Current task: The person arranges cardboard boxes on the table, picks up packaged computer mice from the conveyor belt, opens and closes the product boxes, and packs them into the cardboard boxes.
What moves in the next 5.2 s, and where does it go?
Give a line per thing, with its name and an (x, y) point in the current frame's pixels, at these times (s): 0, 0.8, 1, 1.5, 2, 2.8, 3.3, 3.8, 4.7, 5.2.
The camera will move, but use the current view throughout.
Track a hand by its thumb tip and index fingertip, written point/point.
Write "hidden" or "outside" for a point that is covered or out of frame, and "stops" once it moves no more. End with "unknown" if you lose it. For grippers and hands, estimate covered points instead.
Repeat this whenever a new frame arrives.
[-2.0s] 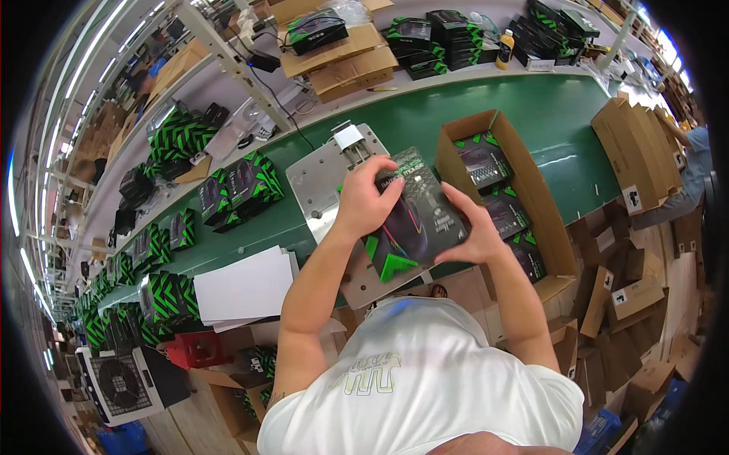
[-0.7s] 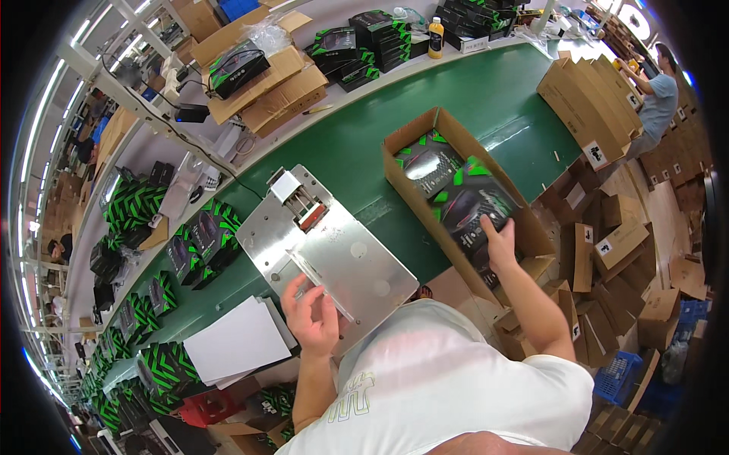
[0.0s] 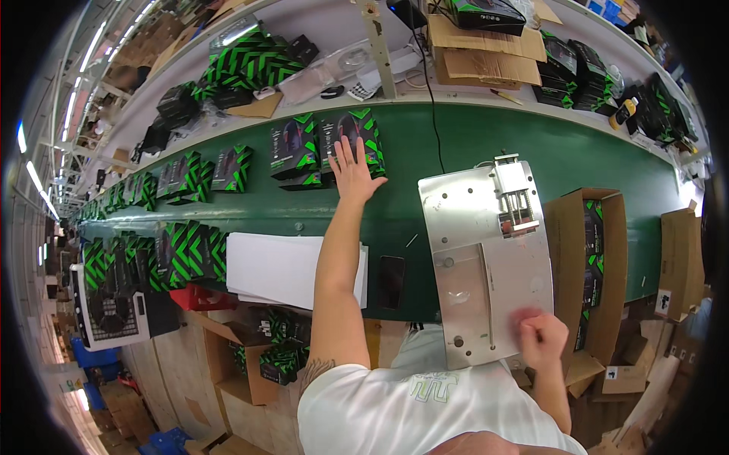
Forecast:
black and green mouse box: (349, 136) (566, 352) (557, 338) (526, 264) (562, 324) (542, 308) (565, 328) (588, 309) (564, 328) (582, 339)
white liner sheet: (285, 268) (285, 268) (285, 268) (285, 268) (285, 268) (285, 268) (285, 268) (285, 268) (299, 274) (366, 306)
left hand: (381, 173)/(355, 140) (516, 368)/(544, 355) (494, 310)/(532, 296) (519, 328)/(536, 284) (544, 318)/(552, 287) (528, 265)/(515, 220) (528, 291)/(531, 231) (556, 354)/(563, 290) (323, 272)/(316, 264) (289, 276)/(278, 263)
right hand: (532, 321)/(532, 327) (607, 333)/(598, 276) (596, 344)/(593, 302) (547, 308)/(559, 274) (561, 359)/(598, 311) (605, 325)/(582, 287) (576, 368)/(618, 320) (626, 332)/(623, 299) (552, 347)/(565, 337) (583, 343)/(589, 331)

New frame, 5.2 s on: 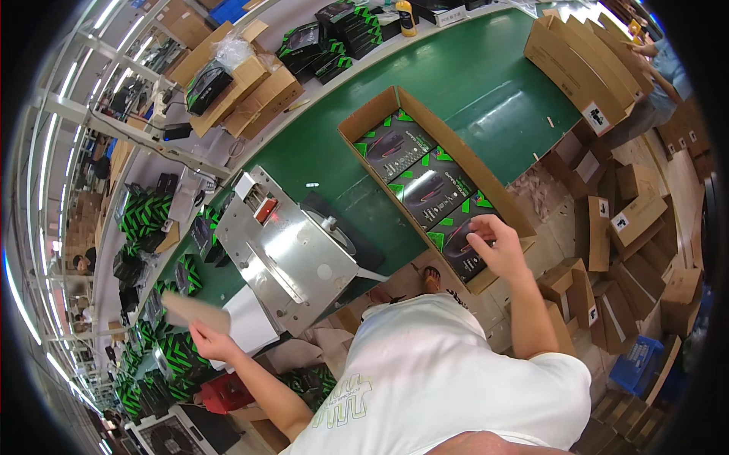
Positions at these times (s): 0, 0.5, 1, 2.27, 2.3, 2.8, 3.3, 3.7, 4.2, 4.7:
long open cardboard box: (433, 185) (433, 185) (433, 185) (565, 107) (570, 104) (585, 68) (587, 61) stops
long open cardboard box: (638, 222) (638, 222) (638, 222) (638, 222) (638, 222) (638, 222) (638, 221) (634, 222) (648, 168) (549, 110)
white liner sheet: (196, 312) (441, 180) (434, 192) (592, 62) (592, 62) (592, 62) (592, 62) (592, 62) (592, 62) hidden
left hand: (196, 322)/(193, 319) (487, 277)/(489, 262) (432, 187)/(422, 157) (501, 115)/(499, 124) (508, 106)/(506, 115) (553, 54)/(547, 63) (557, 182)/(549, 177) (591, 200)/(581, 198) (564, 218)/(555, 222) (512, 266)/(509, 263)
right hand: (469, 239)/(473, 223) (514, 253)/(532, 212) (488, 245)/(499, 219) (561, 172)/(556, 168) (565, 163)/(561, 158) (608, 215)/(605, 215) (619, 230)/(620, 235) (627, 230)/(626, 231) (677, 181)/(678, 181) (529, 95)/(523, 92)

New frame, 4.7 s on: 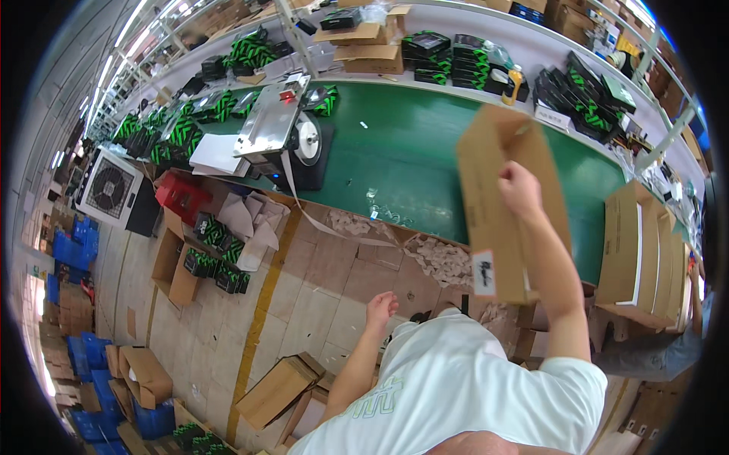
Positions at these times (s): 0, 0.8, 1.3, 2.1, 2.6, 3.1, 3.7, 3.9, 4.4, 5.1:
black and green mouse box: hidden (326, 100) (326, 100) (333, 96) (315, 68) (275, 129) (307, 134) (286, 134) (287, 121) (269, 137)
long open cardboard box: (513, 205) (419, 163) (377, 142) stops
left hand: (389, 296)/(392, 294) (267, 235)/(268, 233) (264, 147)/(266, 134) (261, 150)/(264, 138) (249, 143)/(251, 130) (268, 176)/(279, 143) (277, 147)/(290, 132) (279, 142)/(287, 125) (294, 111)/(299, 98) (264, 106)/(263, 103)
right hand: (505, 180)/(504, 175) (403, 176)/(405, 159) (369, 139)/(376, 121) (343, 103)/(363, 101) (339, 87)/(361, 84) (286, 172)/(293, 146) (356, 162)/(371, 159) (304, 170)/(349, 142) (287, 146)/(306, 111) (299, 120)/(315, 129)

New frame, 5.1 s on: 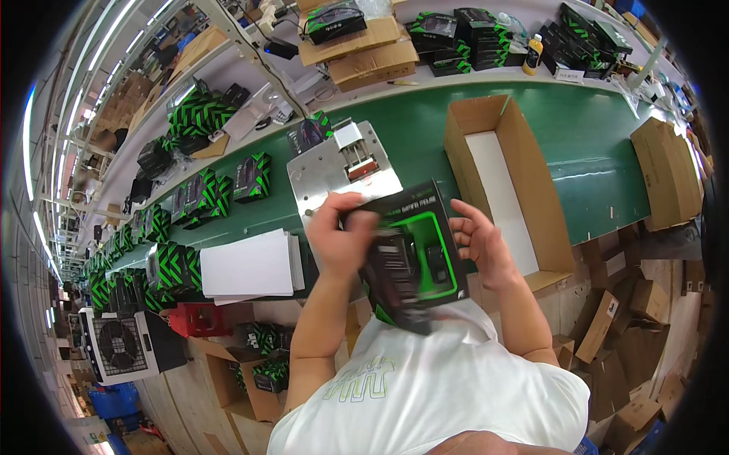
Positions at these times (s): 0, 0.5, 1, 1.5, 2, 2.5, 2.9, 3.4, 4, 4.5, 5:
black and green mouse box: (412, 256) (515, 179) (499, 163) (491, 170) stops
black and green mouse box: (309, 133) (309, 133) (309, 133) (309, 133) (309, 133) (289, 167) (276, 207) (387, 228) (443, 249) (376, 194) (393, 264)
long open cardboard box: (507, 191) (507, 191) (523, 213) (515, 211) stops
left hand: (372, 206)/(357, 199) (496, 303)/(506, 278) (505, 268)/(481, 232) (521, 306)/(518, 273) (308, 162)/(300, 171) (303, 182)/(282, 188) (290, 255)/(269, 230) (414, 288)/(398, 236) (413, 272)/(407, 237) (363, 185)/(337, 153) (294, 221)/(307, 205)
right hand: (495, 225)/(453, 207) (542, 188)/(521, 183) (503, 168)/(507, 174) (488, 182)/(498, 208) (464, 228)/(471, 245) (419, 244)/(422, 251) (380, 284)/(388, 225) (427, 274)/(426, 242) (496, 252)/(507, 212) (405, 232)/(406, 192) (438, 299)/(449, 237)

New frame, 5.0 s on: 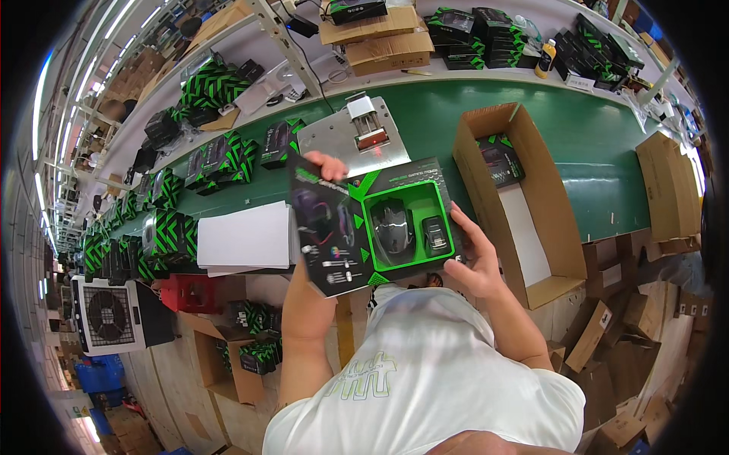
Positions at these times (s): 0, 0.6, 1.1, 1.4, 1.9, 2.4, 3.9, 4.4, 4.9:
black and green mouse box: (403, 222) (440, 225) (513, 180) (521, 207) stops
black and green mouse box: (383, 124) (383, 124) (383, 124) (383, 124) (383, 124) (383, 124) (446, 212) (388, 194) (407, 225)
left hand: (306, 177)/(322, 161) (436, 253)/(425, 230) (388, 238)/(376, 219) (317, 236)/(310, 226) (354, 243)/(334, 220) (361, 250)/(331, 219) (399, 242)/(411, 213) (370, 165)/(349, 134) (298, 165)/(325, 132)
right hand: (443, 269)/(457, 209) (513, 229)/(480, 182) (544, 193)/(522, 188) (527, 210)/(525, 223) (475, 153)/(483, 159) (408, 136)/(417, 129) (517, 208)/(497, 193) (413, 242)/(412, 194) (444, 274)/(458, 198)

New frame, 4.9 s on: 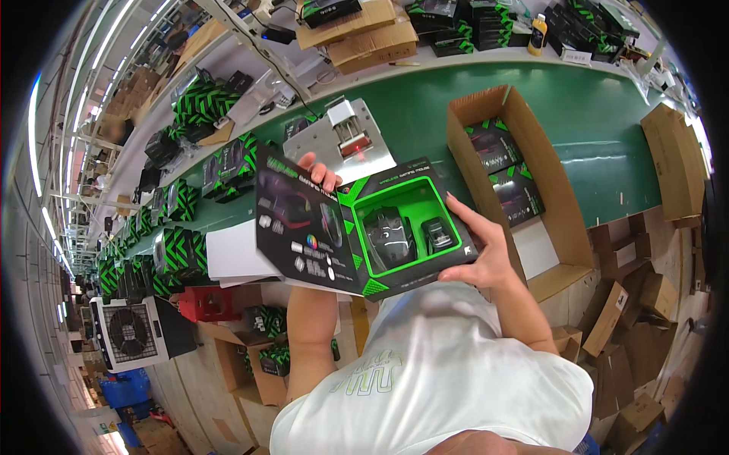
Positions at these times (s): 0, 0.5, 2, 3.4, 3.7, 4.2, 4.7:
black and green mouse box: (404, 227) (437, 236) (530, 250) hidden (521, 252) stops
black and green mouse box: (300, 125) (300, 125) hidden (296, 138) (204, 169) (382, 232) (374, 204)
left hand: (286, 184)/(307, 148) (434, 273)/(438, 261) (388, 247)/(385, 232) (322, 156)/(300, 162) (260, 190)/(226, 201) (413, 279)/(395, 242) (408, 256)/(396, 212)
right hand: (441, 281)/(450, 200) (530, 292)/(481, 187) (529, 286)/(536, 269) (405, 232)/(403, 231) (405, 235)/(403, 220) (434, 279)/(444, 240) (450, 198)/(436, 159)

